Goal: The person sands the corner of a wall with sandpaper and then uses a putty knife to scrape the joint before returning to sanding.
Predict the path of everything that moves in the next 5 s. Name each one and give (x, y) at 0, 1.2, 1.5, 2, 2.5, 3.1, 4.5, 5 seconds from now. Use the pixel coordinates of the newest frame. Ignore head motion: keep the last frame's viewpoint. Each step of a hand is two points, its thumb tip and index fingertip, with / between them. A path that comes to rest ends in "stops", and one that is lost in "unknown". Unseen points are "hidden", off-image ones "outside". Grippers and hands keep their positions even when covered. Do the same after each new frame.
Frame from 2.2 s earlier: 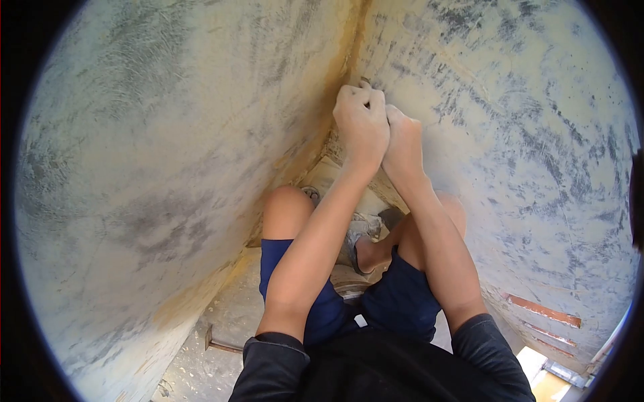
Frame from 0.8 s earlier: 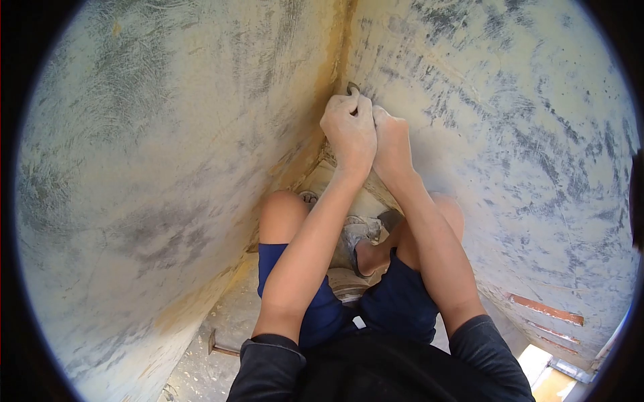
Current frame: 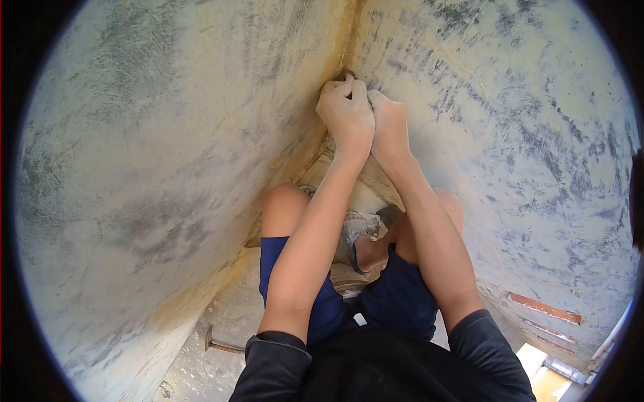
folded gray sandpaper: (349, 77) (360, 87) (362, 84) (359, 78) (360, 77) (375, 103) (350, 90) (348, 91)
left hand: (358, 82)/(357, 91) (366, 95)/(367, 102) (368, 93)/(367, 100) (364, 85)/(363, 90) (368, 87)/(369, 92) (380, 110)/(378, 118) (354, 96)/(353, 105) (354, 96)/(354, 103)
right hand: (363, 111)/(365, 110) (365, 118)/(368, 118) (367, 117)/(370, 117) (370, 114)/(372, 114) (368, 113)/(371, 111) (389, 136)/(391, 135) (364, 122)/(367, 124) (365, 123)/(368, 126)

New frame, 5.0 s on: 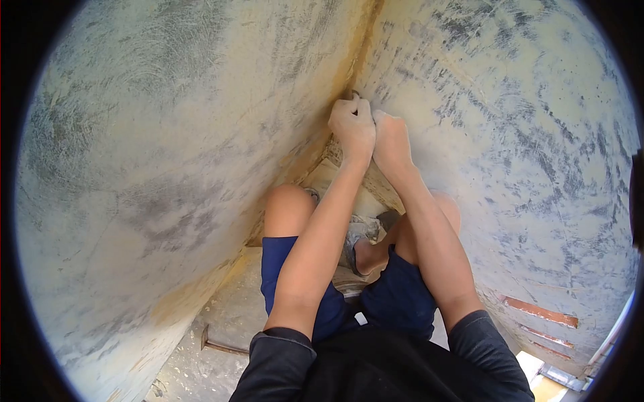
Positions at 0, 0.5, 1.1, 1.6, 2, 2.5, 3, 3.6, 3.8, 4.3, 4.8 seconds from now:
folded gray sandpaper: (356, 95) (363, 96) (356, 94) (358, 91) (353, 98) (364, 105) (369, 110) (357, 103) (369, 106) (362, 104) (374, 107)
left hand: (362, 101)/(362, 107) (366, 99)/(366, 105) (362, 99)/(362, 104) (365, 96)/(364, 103) (361, 104)/(361, 109) (372, 112)/(371, 119) (369, 112)/(366, 120) (364, 108)/(363, 116) (374, 112)/(372, 120) (368, 110)/(366, 118) (381, 113)/(378, 119)
right hand: (371, 126)/(374, 129) (371, 125)/(374, 128) (370, 122)/(374, 126) (368, 119)/(373, 122) (367, 125)/(369, 128) (379, 134)/(382, 135) (377, 136)/(380, 138) (371, 131)/(376, 133) (377, 136)/(380, 137) (376, 133)/(379, 132) (384, 134)/(388, 135)

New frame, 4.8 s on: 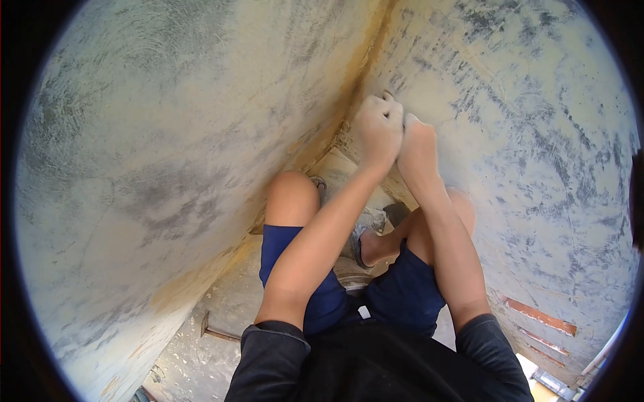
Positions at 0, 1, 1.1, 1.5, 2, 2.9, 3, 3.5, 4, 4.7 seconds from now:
folded gray sandpaper: (388, 96) (377, 96) (373, 94) (380, 75) (383, 101) (423, 107) (421, 113) (390, 131) (393, 152) (452, 155)
left hand: (395, 103)/(392, 110) (377, 100)/(377, 110) (379, 100)/(379, 109) (388, 79)/(381, 87) (378, 83)/(376, 80) (400, 95)/(406, 100) (397, 103)/(402, 107) (386, 114)/(382, 121) (393, 148)/(390, 138) (454, 154)/(438, 151)
right hand: (398, 125)/(401, 127) (389, 121)/(390, 123) (387, 120)/(389, 122) (388, 110)/(396, 112) (383, 119)/(395, 118) (419, 124)/(427, 128) (424, 124)/(428, 126) (368, 155)/(379, 144) (407, 161)/(413, 156) (467, 162)/(471, 169)

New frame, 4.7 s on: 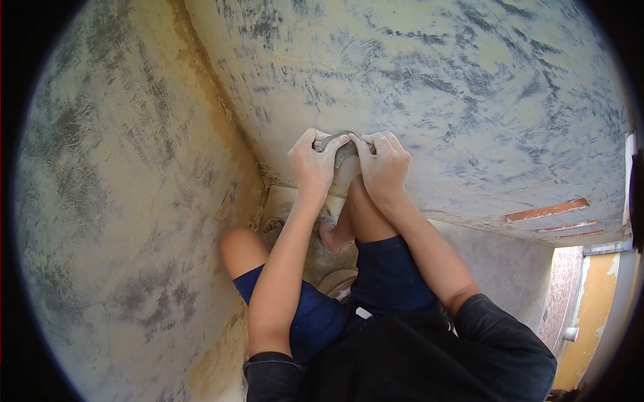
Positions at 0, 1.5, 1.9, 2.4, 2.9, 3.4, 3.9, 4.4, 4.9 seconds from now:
folded gray sandpaper: (341, 141) (367, 166) (358, 161) (354, 156) (368, 163) (368, 167) (372, 167) (364, 159) (356, 152)
left hand: (344, 138)/(329, 145) (365, 161)/(350, 167) (357, 150)/(342, 160) (351, 148)/(338, 161) (366, 157)/(353, 168) (363, 153)/(350, 163) (369, 161)/(354, 169) (364, 154)/(349, 162) (359, 155)/(345, 162)
right hand: (357, 138)/(365, 141) (380, 157)/(391, 157) (367, 145)/(376, 149) (359, 144)/(367, 153) (370, 148)/(384, 157) (366, 147)/(379, 150) (381, 154)/(390, 158) (367, 144)/(368, 149) (354, 149)/(359, 146)

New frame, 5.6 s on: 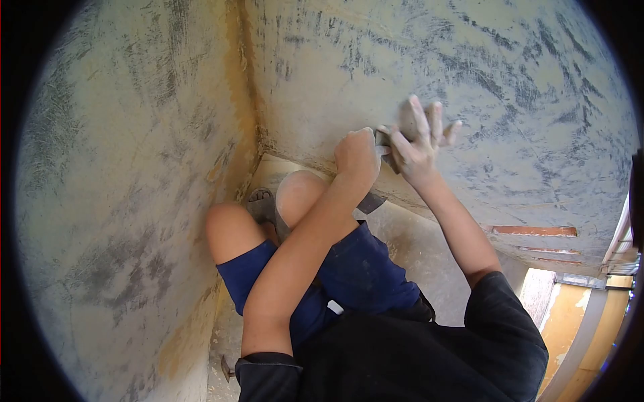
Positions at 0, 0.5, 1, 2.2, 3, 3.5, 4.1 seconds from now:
folded gray sandpaper: (383, 145) (376, 131) (348, 99) (255, 105) hidden hidden hidden
left hand: (384, 146)/(368, 148) (379, 136)/(364, 137) (325, 102)/(309, 103) (257, 105)/(236, 95) unknown
right hand: (391, 127)/(396, 136) (378, 128)/(387, 135) (358, 109)/(368, 102) (238, 110)/(236, 96) unknown

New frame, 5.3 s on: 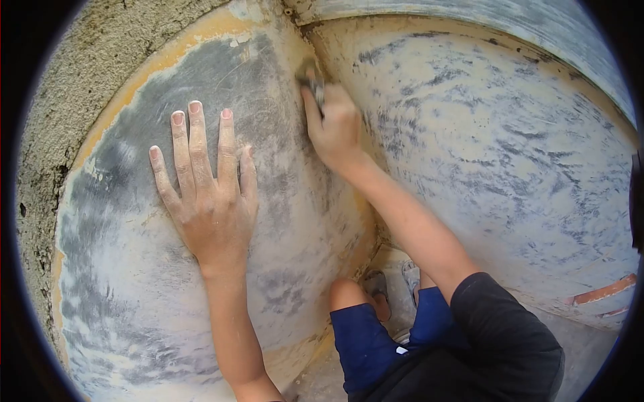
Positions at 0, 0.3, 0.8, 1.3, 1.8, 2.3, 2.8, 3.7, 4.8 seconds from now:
folded gray sandpaper: (311, 78) (310, 68) (311, 98) (308, 70) (312, 65) (314, 93) (313, 63) (311, 91) (310, 91)
right hand: (308, 96)/(310, 80) (303, 87)/(306, 64) (308, 106)/(310, 101) (300, 79)/(305, 89) (302, 81)/(307, 94) (304, 92)/(311, 114) (304, 78)/(310, 96) (306, 102)/(310, 117) (303, 99)/(308, 114)

